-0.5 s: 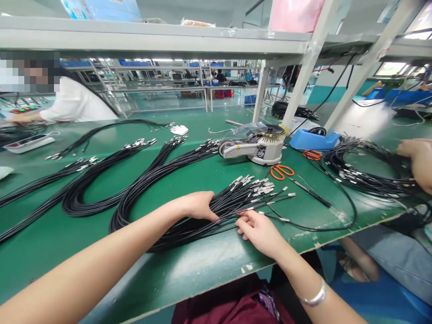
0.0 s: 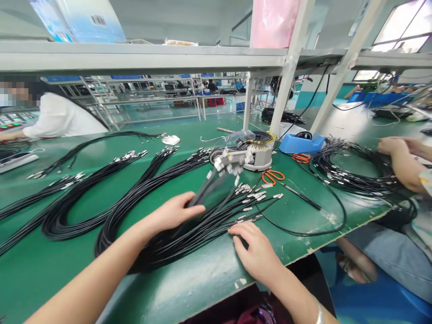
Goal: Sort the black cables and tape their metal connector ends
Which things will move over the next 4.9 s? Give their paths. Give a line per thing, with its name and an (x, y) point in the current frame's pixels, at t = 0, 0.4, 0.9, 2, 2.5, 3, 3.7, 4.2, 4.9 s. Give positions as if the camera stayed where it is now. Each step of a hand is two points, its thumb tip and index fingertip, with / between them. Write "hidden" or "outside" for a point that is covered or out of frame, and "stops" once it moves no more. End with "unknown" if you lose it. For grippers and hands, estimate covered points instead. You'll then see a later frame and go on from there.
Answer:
bundle of black cables: (138, 257) (137, 261) (113, 251) stops
black cable with metal connector: hidden (246, 232) (245, 224) (253, 225) (249, 227) (249, 228) (251, 219) (253, 222) (254, 221)
piece of yellow tape: hidden hidden hidden hidden hidden (228, 156) (264, 218) (258, 224) (258, 224)
left hand: (203, 208)/(197, 207) (204, 235)/(198, 211) (239, 235)/(243, 233) (257, 229)/(261, 237) (250, 228)/(255, 229) (247, 229)/(251, 232) (251, 223)/(251, 225) (251, 227)/(253, 226) (249, 229)/(259, 228)
right hand: (238, 239)/(228, 235) (262, 228)/(255, 218) (259, 223)/(255, 223) (258, 222)/(257, 227) (233, 157)/(231, 160) (230, 155)/(228, 157) (269, 217)/(265, 220) (262, 226)/(260, 233) (262, 226)/(259, 232)

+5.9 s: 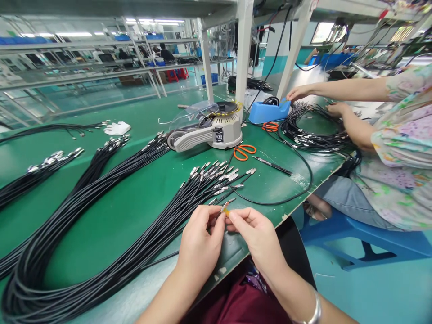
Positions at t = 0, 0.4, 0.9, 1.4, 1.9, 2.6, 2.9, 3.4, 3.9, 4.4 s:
black cable with metal connector: (223, 210) (223, 210) (223, 211) (221, 210) (221, 210) (222, 221) (224, 228) (239, 227) (247, 237) (249, 241)
piece of yellow tape: (227, 212) (225, 213) (225, 210) (223, 209) (222, 209) (223, 220) (226, 226) (242, 226) (249, 236) (250, 241)
left hand: (223, 216)/(224, 214) (223, 217)/(224, 219) (225, 216)/(227, 225) (223, 216)/(225, 225) (221, 213)/(224, 226) (221, 225)/(217, 250) (226, 231)/(224, 253) (239, 233)/(242, 226) (250, 239)/(252, 251) (244, 246)/(250, 234)
right hand: (231, 213)/(229, 217) (231, 215)/(230, 218) (230, 214)/(230, 218) (227, 211)/(227, 219) (227, 214)/(228, 222) (225, 220)/(224, 214) (231, 224)/(227, 222) (249, 223)/(249, 222) (252, 242)/(249, 239) (251, 238)/(253, 242)

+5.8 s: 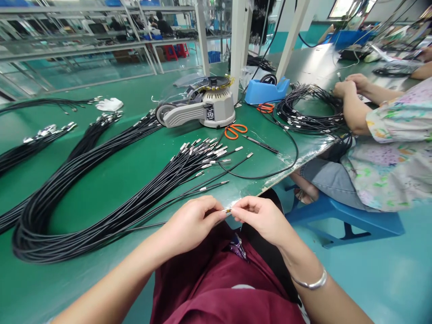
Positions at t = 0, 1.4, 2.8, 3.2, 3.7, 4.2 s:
black cable with metal connector: (226, 211) (222, 241) hidden hidden (218, 240) (218, 240)
black cable with metal connector: (217, 185) (220, 183) (213, 179) (211, 178) (216, 176) (216, 177)
piece of yellow tape: hidden hidden hidden (207, 96) (218, 174) (216, 175)
left hand: (226, 212)/(226, 218) (221, 187)/(222, 185) (210, 177)/(212, 174) (204, 176)/(210, 174) (209, 177)/(212, 176) (210, 181)/(212, 178)
right hand: (233, 211)/(234, 215) (242, 239)/(242, 252) (215, 99)/(213, 106) (209, 86)/(206, 89) (220, 173)/(220, 177) (214, 175)/(216, 181)

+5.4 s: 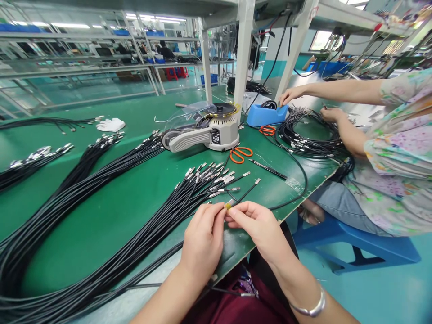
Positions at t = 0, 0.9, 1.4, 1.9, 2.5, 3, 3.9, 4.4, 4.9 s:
black cable with metal connector: (227, 207) (226, 212) (230, 227) (234, 215) (244, 234) (234, 236) (253, 245) (251, 270) (245, 265)
black cable with metal connector: (252, 187) (252, 187) (252, 187) (252, 187) (252, 187) (252, 187) (252, 187) (252, 187) (261, 184)
piece of yellow tape: (228, 206) (228, 210) (231, 225) (236, 213) (245, 230) (246, 231) (253, 242) hidden hidden
left hand: (222, 214)/(229, 209) (227, 212)/(226, 226) (229, 229)/(219, 248) (233, 219)/(237, 222) (244, 230)/(245, 241) (216, 240)/(219, 240) (251, 241)/(252, 250) (251, 219)/(251, 223) (264, 186)/(265, 188)
right hand: (228, 210)/(230, 215) (229, 212)/(228, 215) (232, 228)/(231, 224) (250, 210)/(244, 210) (248, 234)/(246, 235) (250, 231)/(251, 235) (256, 241)/(257, 245) (265, 268)/(267, 279) (284, 197)/(276, 194)

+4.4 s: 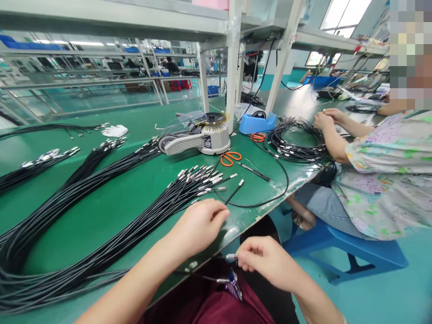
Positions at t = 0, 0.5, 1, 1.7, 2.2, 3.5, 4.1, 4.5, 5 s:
black cable with metal connector: (236, 190) (243, 185) (228, 193) (209, 188) (211, 187) (227, 196) stops
piece of yellow tape: hidden hidden hidden (202, 125) (206, 149) (228, 195) stops
left hand: (230, 213)/(230, 217) (246, 186)/(248, 187) (230, 193)/(227, 196) (209, 187)/(210, 186) (207, 188)/(208, 185) (218, 203)/(230, 198) (219, 201)/(228, 194) (221, 199)/(224, 196) (221, 199)/(226, 197)
right hand: (241, 257)/(242, 267) (260, 193)/(256, 193) (231, 175)/(234, 181) (204, 121)/(202, 125) (206, 147)/(207, 150) (229, 198)/(230, 203) stops

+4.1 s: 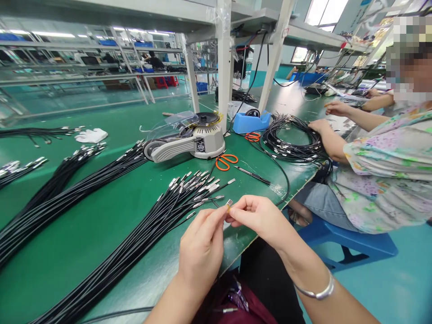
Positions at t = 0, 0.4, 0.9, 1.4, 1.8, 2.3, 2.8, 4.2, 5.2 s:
left hand: (221, 219)/(231, 210) (222, 216)/(225, 211) (222, 216)/(228, 213) (220, 222)/(234, 220) (219, 223)/(233, 216) (222, 222)/(233, 218) (221, 223)/(233, 216) (226, 216)/(225, 215) (228, 215)/(230, 227)

